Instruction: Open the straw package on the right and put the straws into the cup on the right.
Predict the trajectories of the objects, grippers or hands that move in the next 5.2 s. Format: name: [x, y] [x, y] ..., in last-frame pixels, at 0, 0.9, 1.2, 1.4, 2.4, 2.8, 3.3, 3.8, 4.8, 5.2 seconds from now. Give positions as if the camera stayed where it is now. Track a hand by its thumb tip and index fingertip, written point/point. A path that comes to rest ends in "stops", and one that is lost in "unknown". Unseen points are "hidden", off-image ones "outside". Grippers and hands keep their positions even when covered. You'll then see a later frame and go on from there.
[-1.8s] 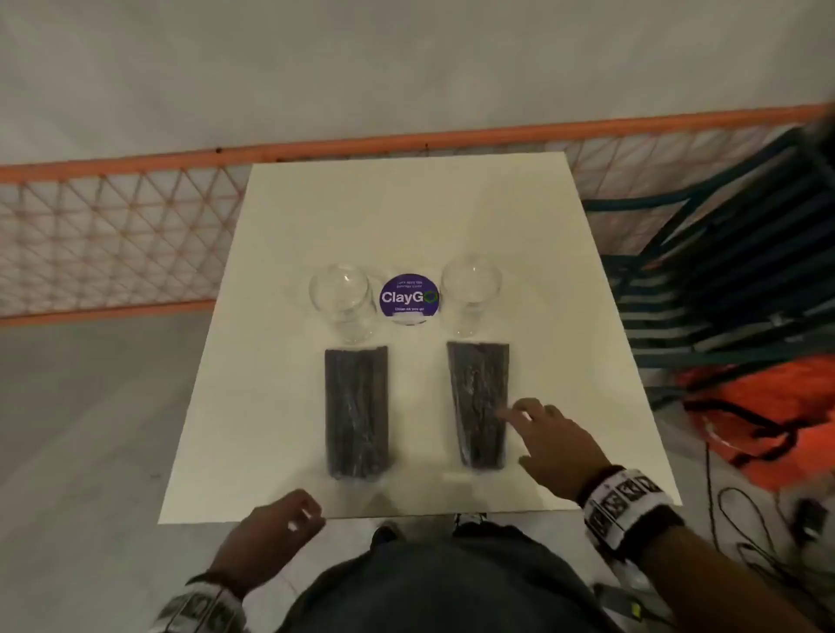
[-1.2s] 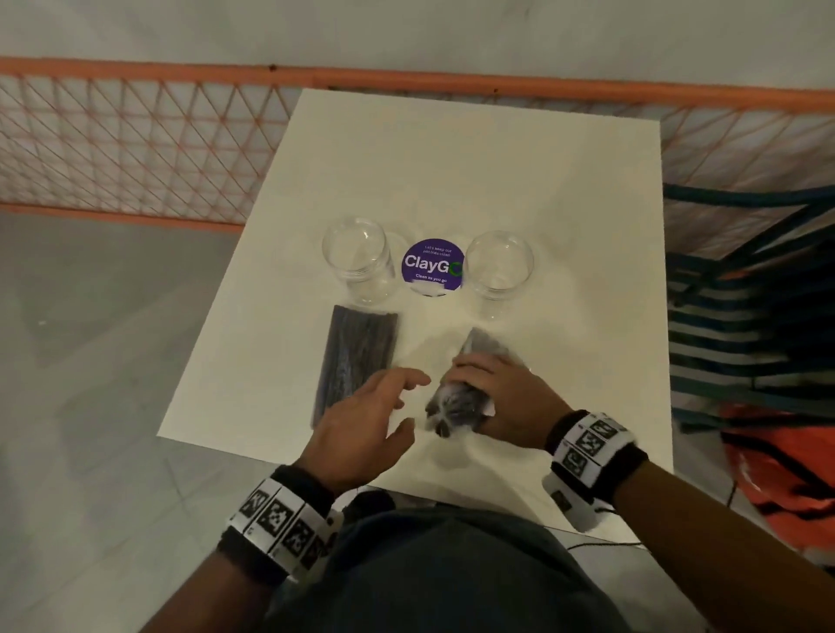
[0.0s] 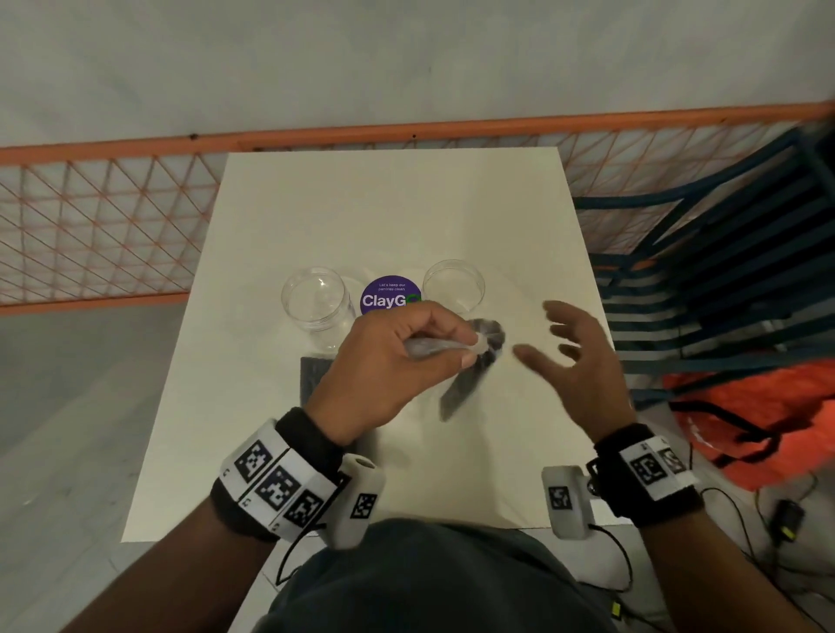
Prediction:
bundle of thin black straws: [470, 365] [466, 362] [453, 391] [453, 391] [466, 397] [472, 387] [477, 400] [483, 394] [478, 389] [473, 397]
clear plastic straw bag: [466, 359] [464, 350] [454, 368] [462, 359] [451, 364] [467, 359] [480, 376] [485, 375] [477, 403] [471, 414]
left hand: [467, 355]/[468, 342] [485, 334]/[477, 310] [456, 317]/[477, 279] [454, 316]/[474, 237] [448, 415]/[454, 404] [465, 406]/[446, 388] [480, 426]/[473, 385] [477, 428]/[467, 385] [464, 408]/[465, 355] [495, 418]/[480, 378]
right hand: [516, 349]/[544, 306] [449, 410]/[481, 330] [469, 385]/[476, 363] [474, 386]/[484, 365] [464, 426]/[462, 371] [467, 413]/[470, 367] [461, 430]/[475, 382] [465, 426]/[477, 389] [463, 427]/[476, 364] [453, 439]/[463, 382]

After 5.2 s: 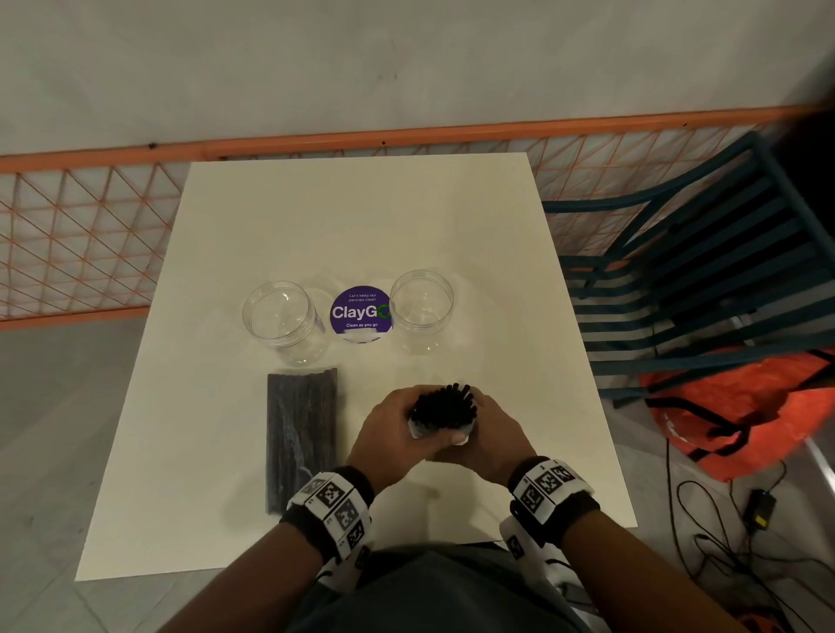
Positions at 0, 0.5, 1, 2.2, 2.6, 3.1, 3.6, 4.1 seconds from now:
bundle of thin black straws: [442, 411] [447, 399] [439, 397] [403, 266] [437, 242] [430, 289] stops
clear plastic straw bag: [441, 429] [448, 422] [437, 389] [416, 270] [441, 209] [432, 244] [460, 220] [555, 139]
left hand: [463, 434]/[447, 393] [474, 431]/[455, 374] [455, 453]/[428, 388] [359, 248]/[396, 255] [410, 281]/[407, 238] [405, 295]/[409, 269] [427, 315]/[405, 265] [408, 324]/[389, 287]
right hand: [422, 457]/[433, 395] [429, 419]/[436, 414] [421, 367]/[417, 372] [396, 274]/[398, 248] [402, 255]/[417, 236] [395, 282]/[425, 258] [441, 237]/[448, 239] [553, 118]/[526, 158]

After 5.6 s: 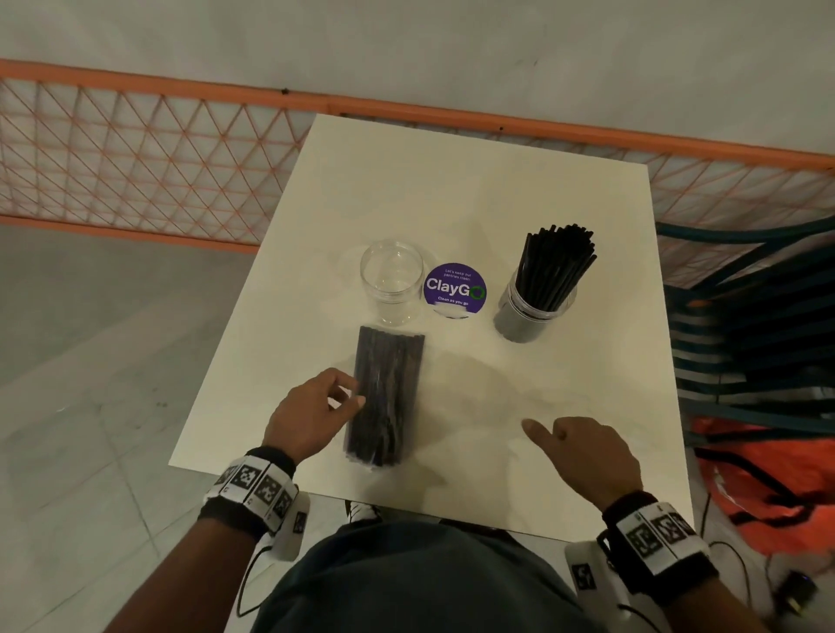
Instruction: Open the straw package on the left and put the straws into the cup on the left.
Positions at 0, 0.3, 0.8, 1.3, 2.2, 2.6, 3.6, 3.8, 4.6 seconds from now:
bundle of thick black straws: [385, 394] [385, 394] [385, 382] [382, 393] [382, 354] [379, 349] [405, 349] [406, 355] [393, 355]
clear plastic straw bag: [385, 394] [385, 394] [385, 385] [379, 379] [378, 361] [375, 349] [399, 347] [400, 340] [396, 330]
left hand: [363, 395]/[354, 387] [375, 435]/[335, 405] [381, 432]/[366, 406] [367, 363]/[359, 345] [370, 327]/[369, 308] [384, 305]/[383, 286] [401, 300]/[397, 276] [396, 296]/[387, 271] [388, 380]/[377, 330]
right hand: [527, 419]/[570, 454] [435, 442]/[452, 436] [395, 467]/[405, 407] [393, 424]/[406, 371] [405, 358]/[415, 320] [383, 372]/[415, 297] [422, 348]/[446, 287] [448, 329]/[461, 282] [389, 377]/[409, 323]

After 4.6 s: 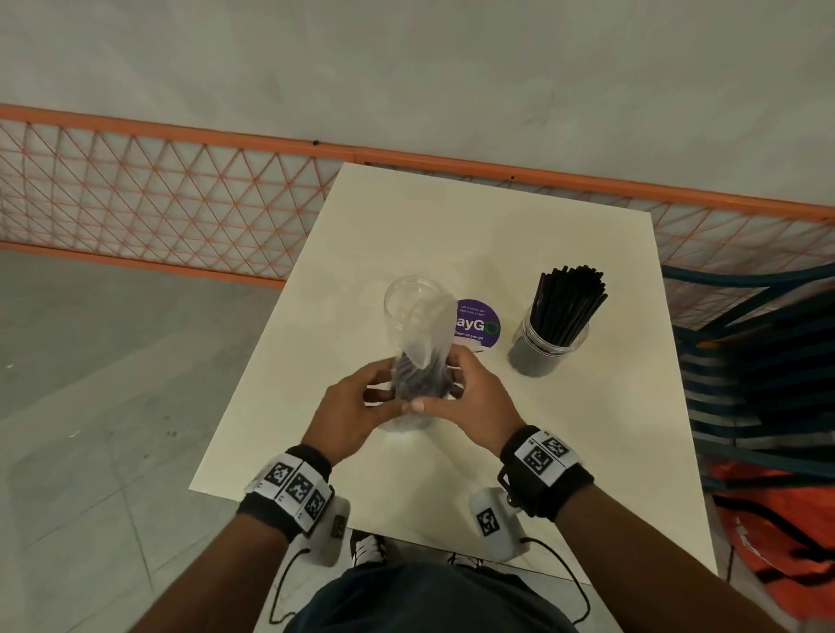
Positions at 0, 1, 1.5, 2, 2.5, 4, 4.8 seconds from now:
bundle of thick black straws: [419, 382] [419, 393] [424, 389] [418, 383] [421, 383] [407, 372] [402, 333]
clear plastic straw bag: [421, 359] [399, 388] [419, 386] [418, 371] [415, 394] [406, 378] [399, 355]
left hand: [411, 407]/[401, 359] [410, 424]/[392, 402] [438, 413]/[417, 381] [431, 409]/[416, 368] [425, 412]/[412, 387] [426, 396]/[416, 358] [422, 327]/[428, 322]
right hand: [413, 404]/[432, 353] [410, 416]/[421, 373] [413, 422]/[428, 365] [415, 414]/[433, 347] [417, 415]/[428, 363] [402, 370]/[425, 329] [403, 329]/[381, 307]

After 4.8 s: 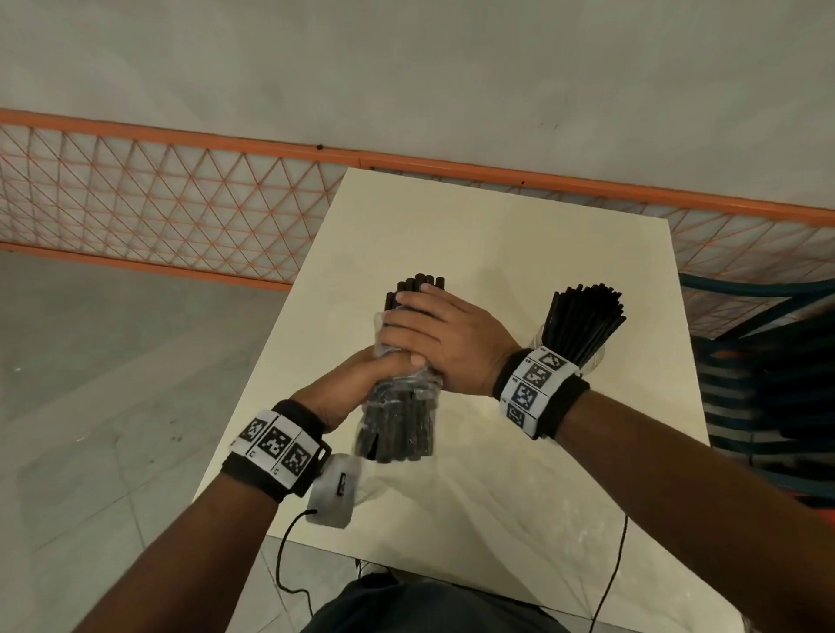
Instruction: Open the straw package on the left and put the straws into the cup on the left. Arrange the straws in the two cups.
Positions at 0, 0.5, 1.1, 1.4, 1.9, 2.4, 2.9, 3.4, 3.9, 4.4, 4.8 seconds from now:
bundle of thick black straws: [406, 369] [432, 247] [441, 268] [438, 278] [432, 308] [432, 313] [432, 313] [432, 313] [432, 313] [432, 313] [446, 297]
clear plastic straw bag: [402, 392] [439, 240] [455, 235] [458, 246] [459, 253] [525, 216] [569, 242] [495, 463] stops
left hand: [427, 359]/[434, 350] [384, 241]/[403, 258] [412, 269]/[415, 286] [411, 279]/[415, 286] [422, 289]/[425, 277] [427, 302]/[424, 255] [441, 297]/[456, 282] [436, 427]/[450, 432] [428, 431]/[448, 411] [454, 330]/[401, 263] [461, 318]/[445, 279]
right hand: [407, 357]/[384, 333] [418, 298]/[430, 285] [408, 302]/[418, 290] [403, 311]/[422, 289] [429, 315]/[451, 287] [473, 273]/[482, 263] [484, 291]/[497, 289] [507, 466]/[519, 369] [513, 431]/[522, 414] [496, 323]/[498, 294] [436, 291]/[462, 254]

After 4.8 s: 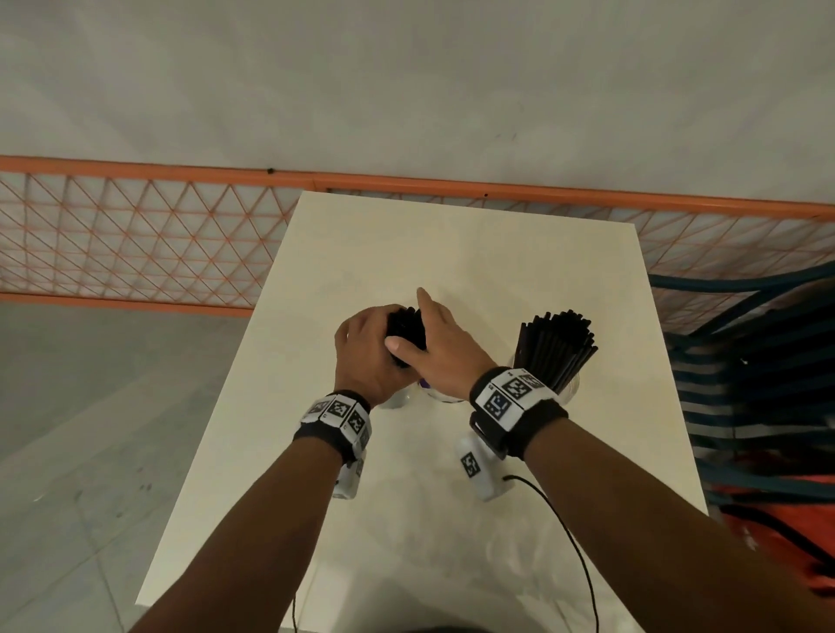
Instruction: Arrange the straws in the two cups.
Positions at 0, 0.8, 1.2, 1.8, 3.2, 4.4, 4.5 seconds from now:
left hand: [423, 360]/[405, 315] [417, 361]/[403, 311] [420, 359]/[401, 307] [454, 372]/[414, 325] [581, 392]/[564, 339] [583, 397]/[562, 335] [591, 400]/[565, 335]
right hand: [392, 337]/[419, 290] [372, 340]/[412, 289] [373, 341]/[407, 289] [540, 288]/[547, 269] [551, 335]/[558, 311] [536, 344]/[551, 315] [539, 339]/[554, 312]

